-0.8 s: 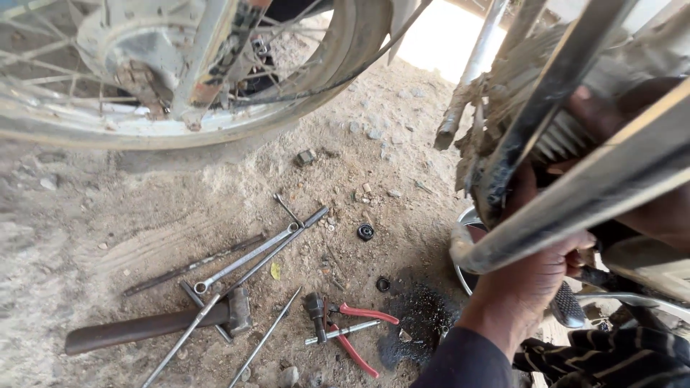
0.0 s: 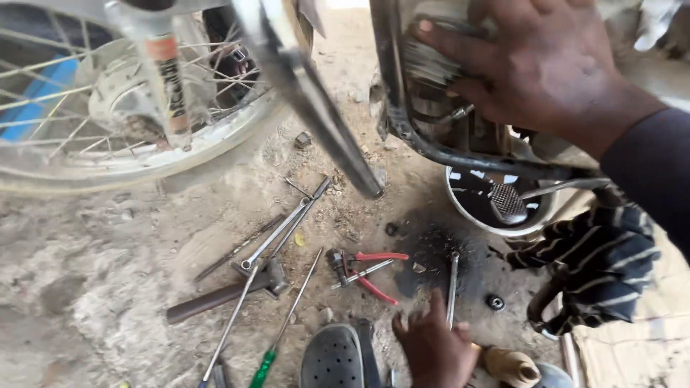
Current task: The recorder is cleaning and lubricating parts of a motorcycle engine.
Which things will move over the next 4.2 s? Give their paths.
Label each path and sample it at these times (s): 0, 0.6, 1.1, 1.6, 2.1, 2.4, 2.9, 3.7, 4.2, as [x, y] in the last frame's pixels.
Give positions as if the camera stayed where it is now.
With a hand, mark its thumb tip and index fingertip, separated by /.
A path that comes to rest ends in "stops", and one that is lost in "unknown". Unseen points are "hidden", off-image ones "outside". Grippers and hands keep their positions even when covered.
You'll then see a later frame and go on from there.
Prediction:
dark cloth with white stripes: [591, 264] [591, 264] [491, 346] outside outside hidden hidden hidden hidden
left hand: [454, 326]/[439, 303] [557, 283]/[502, 257] [666, 317]/[619, 305] outside outside [428, 310]/[398, 278] [416, 88]/[436, 107] [388, 109]/[378, 127] unknown
right hand: [463, 90]/[427, 32] [446, 83]/[409, 39] [460, 96]/[416, 45] [459, 95]/[415, 59] [445, 87]/[411, 54] [444, 77]/[398, 38] [457, 95]/[412, 34] outside outside

